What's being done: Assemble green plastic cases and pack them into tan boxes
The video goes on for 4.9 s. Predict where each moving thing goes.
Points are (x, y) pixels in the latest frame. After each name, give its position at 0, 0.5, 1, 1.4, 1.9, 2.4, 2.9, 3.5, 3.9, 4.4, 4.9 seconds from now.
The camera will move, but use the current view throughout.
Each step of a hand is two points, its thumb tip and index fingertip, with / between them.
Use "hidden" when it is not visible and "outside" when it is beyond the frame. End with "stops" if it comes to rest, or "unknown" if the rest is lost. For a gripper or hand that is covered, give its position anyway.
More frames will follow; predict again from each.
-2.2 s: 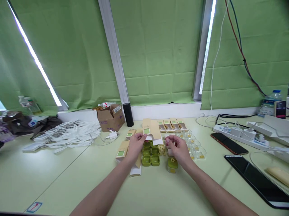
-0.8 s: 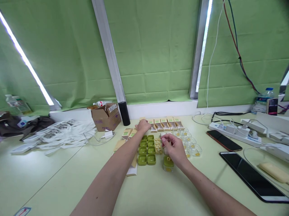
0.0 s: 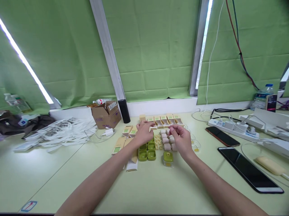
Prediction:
green plastic case base: (168, 157) (169, 157) (155, 139) (156, 140) (158, 140) (162, 136) (162, 136) (157, 140) (156, 141) (155, 140) (142, 134)
clear plastic cover with yellow sticker: (168, 163) (169, 164) (159, 140) (160, 143) (160, 143) (164, 141) (165, 140) (162, 143) (163, 141) (161, 141) (163, 141)
small yellow ring clip: (168, 155) (168, 155) hidden hidden hidden hidden hidden (155, 137) (152, 140) hidden hidden
left hand: (151, 131)/(155, 126) (168, 167)/(173, 156) (156, 139)/(158, 137) (158, 141)/(157, 138) (153, 140)/(157, 140) (151, 143)/(155, 138) (151, 142)/(155, 140) (161, 147)/(157, 139) (159, 147)/(156, 133) (151, 139)/(153, 135) (142, 132)/(144, 132)
right hand: (170, 127)/(169, 129) (174, 132)/(172, 132) (166, 142)/(164, 135) (158, 148)/(162, 137) (158, 148)/(161, 138) (169, 136)/(162, 137) (169, 135)/(162, 139) (160, 147)/(162, 137) (161, 147)/(160, 136) (160, 147)/(160, 136) (165, 145)/(163, 135)

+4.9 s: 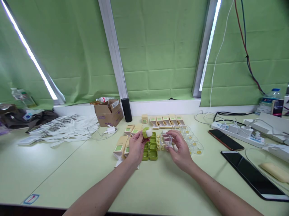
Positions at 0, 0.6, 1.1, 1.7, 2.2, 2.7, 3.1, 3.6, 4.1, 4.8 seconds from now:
green plastic case base: (145, 133) (146, 134) (147, 134) (147, 134) (149, 137) (156, 139) (159, 140) (163, 141) (156, 140) (156, 140)
clear plastic cover with yellow sticker: (167, 141) (179, 128) (203, 154) (205, 160) stops
white rounded sponge insert: (149, 133) (150, 133) (151, 134) (150, 134) (153, 136) (161, 138) (159, 137) (158, 140) (160, 140) (161, 140)
left hand: (145, 131)/(146, 131) (146, 131)/(146, 132) (147, 131)/(147, 132) (148, 132)/(147, 133) (152, 136)/(152, 135) (157, 138)/(159, 140) (157, 140)/(158, 133) (163, 146)/(161, 135) (162, 147)/(158, 135) (158, 143)/(158, 134)
right hand: (168, 145)/(166, 135) (180, 132)/(180, 131) (209, 157)/(207, 160) (211, 162)/(206, 158) (163, 145)/(160, 132) (157, 145)/(159, 134) (160, 144)/(159, 134) (164, 140)/(158, 138) (164, 144)/(160, 133) (164, 144)/(158, 136)

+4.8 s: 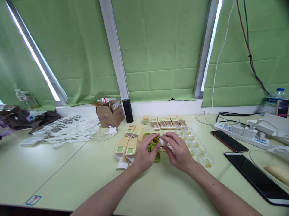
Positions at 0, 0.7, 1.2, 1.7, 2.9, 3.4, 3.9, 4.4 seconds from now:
green plastic case base: (158, 141) (158, 143) (156, 143) (155, 142) (154, 135) stops
white rounded sponge insert: (163, 142) (163, 142) (161, 142) (161, 142) (172, 132) (168, 137) (180, 149) (180, 156)
left hand: (160, 144)/(160, 135) (159, 143)/(161, 136) (156, 143)/(159, 137) (156, 141)/(159, 136) (154, 138)/(151, 131) stops
right hand: (166, 145)/(160, 137) (164, 146)/(159, 135) (163, 145)/(158, 137) (162, 145)/(158, 136) (176, 130)/(168, 133) (166, 142)/(169, 131) (185, 151)/(177, 145) (191, 160)/(179, 158)

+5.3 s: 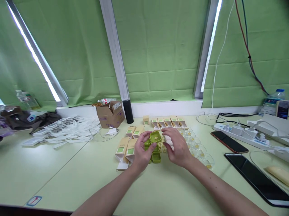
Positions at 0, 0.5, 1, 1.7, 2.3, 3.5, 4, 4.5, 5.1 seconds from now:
green plastic case base: (155, 137) (159, 140) (162, 143) (164, 143) (163, 144) (162, 142) (163, 143) (162, 144) (163, 146)
left hand: (157, 142)/(151, 134) (154, 138)/(159, 144) (157, 142)/(160, 151) (158, 145)/(159, 141) (158, 144)/(158, 144) (158, 146)/(158, 140) (161, 147)/(161, 137) (160, 148)/(160, 139) (161, 150)/(163, 141)
right hand: (166, 142)/(161, 135) (160, 150)/(162, 135) (162, 148)/(162, 137) (163, 149)/(161, 138) (163, 149)/(160, 137) (163, 147)/(159, 134) (164, 148)/(165, 133) (167, 146)/(163, 144) (167, 145)/(162, 145)

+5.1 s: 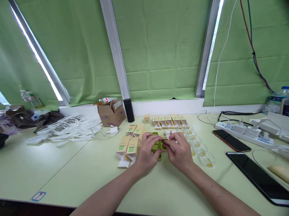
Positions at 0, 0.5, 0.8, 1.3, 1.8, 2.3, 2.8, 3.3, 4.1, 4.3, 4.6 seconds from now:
green plastic case base: (163, 144) (163, 144) (163, 144) (163, 143) (162, 143) (161, 142) (156, 137) (151, 129) (148, 130) (149, 130) (153, 132)
left hand: (161, 148)/(163, 140) (161, 147)/(164, 139) (161, 146)/(163, 139) (160, 146)/(162, 138) (159, 145)/(162, 137) (158, 145)/(160, 137) (154, 141)/(153, 132) (149, 130)/(150, 134) (147, 131)/(147, 135) (148, 131)/(148, 136) (153, 134)/(151, 139)
right hand: (168, 143)/(162, 143) (167, 142)/(164, 145) (167, 142)/(164, 146) (168, 143)/(164, 147) (168, 143)/(165, 147) (168, 144)/(164, 147) (169, 144)/(167, 146) (169, 145)/(167, 148) (171, 153)/(168, 156) stops

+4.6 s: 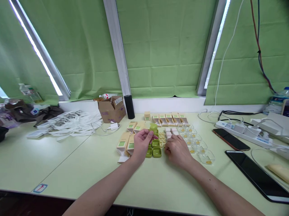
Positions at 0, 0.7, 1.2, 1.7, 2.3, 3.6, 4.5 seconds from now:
tan cardboard box with green label: (147, 116) (147, 116) (147, 116) (147, 116) (147, 116) (148, 115) (163, 120)
green plastic case base: (154, 128) (158, 157) (158, 162) stops
left hand: (154, 131)/(152, 136) (153, 163)/(154, 170) (152, 171)/(152, 174) (151, 172)/(152, 174) (152, 164)/(153, 167) (151, 120)/(149, 117) (154, 114)/(158, 113)
right hand: (170, 150)/(168, 153) (170, 141)/(169, 145) (170, 147)/(169, 150) (169, 150)/(168, 153) (166, 143)/(168, 147) (167, 140)/(166, 142) (167, 137)/(174, 121)

